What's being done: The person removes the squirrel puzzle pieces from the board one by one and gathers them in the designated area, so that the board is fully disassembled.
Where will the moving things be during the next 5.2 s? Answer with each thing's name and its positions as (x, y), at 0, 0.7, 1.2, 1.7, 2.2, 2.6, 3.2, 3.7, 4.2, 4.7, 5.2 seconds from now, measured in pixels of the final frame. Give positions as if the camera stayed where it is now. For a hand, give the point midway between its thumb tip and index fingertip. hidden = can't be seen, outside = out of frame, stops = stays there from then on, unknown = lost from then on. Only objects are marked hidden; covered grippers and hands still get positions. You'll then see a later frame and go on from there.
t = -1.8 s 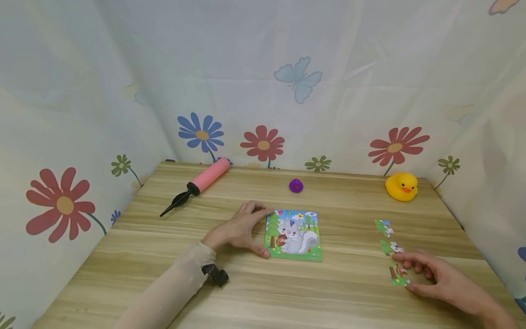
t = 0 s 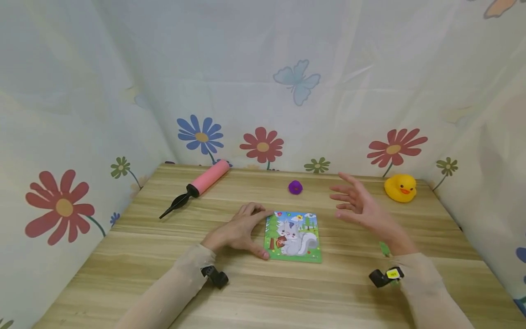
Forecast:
blue sky puzzle piece with ear tip: (292, 219) (292, 219) (292, 219) (292, 219) (290, 221) (290, 221) (291, 219) (290, 219) (291, 218) (311, 199) (353, 190)
right hand: (330, 191) (294, 193) (287, 206) (283, 216) (279, 223) (279, 225) (280, 222) (284, 219) (284, 218) (302, 199) (343, 190)

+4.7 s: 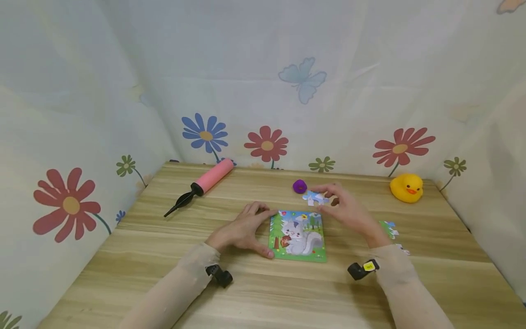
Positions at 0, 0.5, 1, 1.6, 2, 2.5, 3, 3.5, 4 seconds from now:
blue sky puzzle piece with ear tip: (316, 198) (359, 190) (369, 204) (363, 219) (361, 224) stops
right hand: (307, 199) (349, 189) (358, 203) (353, 218) (350, 223) (350, 224) (350, 225) (350, 214) (345, 193)

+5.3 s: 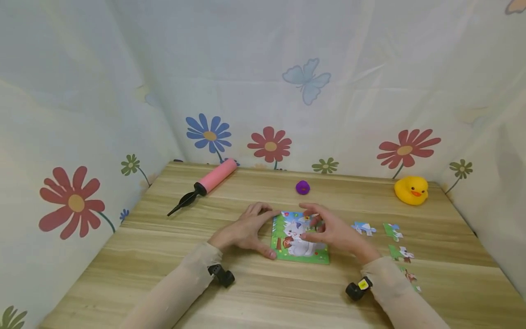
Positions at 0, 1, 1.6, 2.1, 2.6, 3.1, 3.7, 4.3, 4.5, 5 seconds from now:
puzzle piece with squirrel face: (299, 234) (301, 233) (301, 233) (300, 233) (300, 231) (300, 230) (315, 212) (345, 198) (360, 200) (373, 225)
right hand: (295, 218) (293, 232) (292, 231) (293, 230) (294, 229) (295, 226) (309, 209) (337, 195) (352, 197) (366, 219)

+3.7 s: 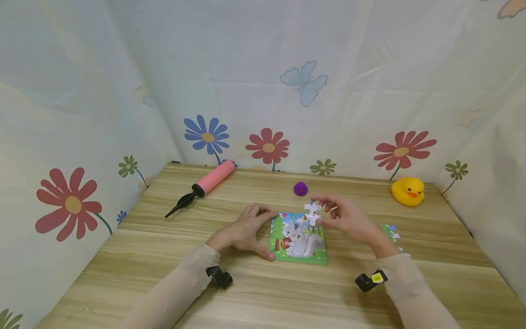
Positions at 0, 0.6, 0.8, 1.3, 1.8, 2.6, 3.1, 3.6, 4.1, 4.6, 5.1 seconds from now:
puzzle piece with squirrel face: (312, 213) (342, 199) (357, 201) (371, 225) (368, 249) (367, 254) stops
right hand: (307, 210) (335, 196) (349, 198) (363, 219) (360, 242) (358, 247) (358, 247) (359, 241) (365, 216) (354, 200) (330, 196)

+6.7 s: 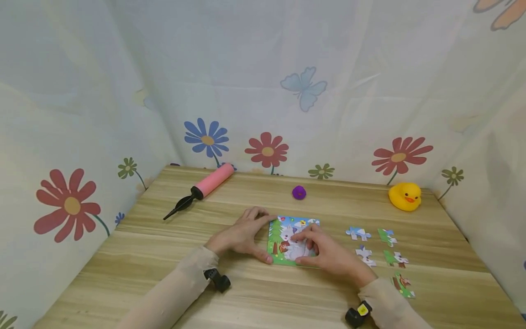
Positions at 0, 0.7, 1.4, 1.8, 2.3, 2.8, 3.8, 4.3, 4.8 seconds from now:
puzzle piece with gray squirrel body: (295, 253) (296, 253) (296, 253) (297, 254) (297, 255) (300, 251) (347, 215) (372, 212) (380, 226)
right hand: (287, 248) (286, 252) (286, 250) (286, 253) (286, 254) (289, 249) (336, 213) (359, 212) (367, 223)

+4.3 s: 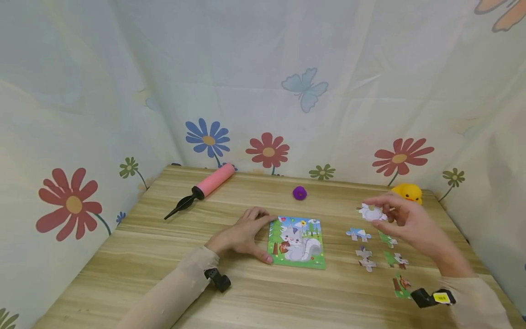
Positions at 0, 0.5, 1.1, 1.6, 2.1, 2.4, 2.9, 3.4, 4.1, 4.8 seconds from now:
puzzle piece with gray squirrel body: (372, 213) (381, 227) (378, 260) (375, 275) (373, 281) stops
right hand: (360, 213) (368, 224) (367, 256) (363, 270) (362, 276) (362, 275) (362, 275) (363, 262) (373, 211) (338, 195)

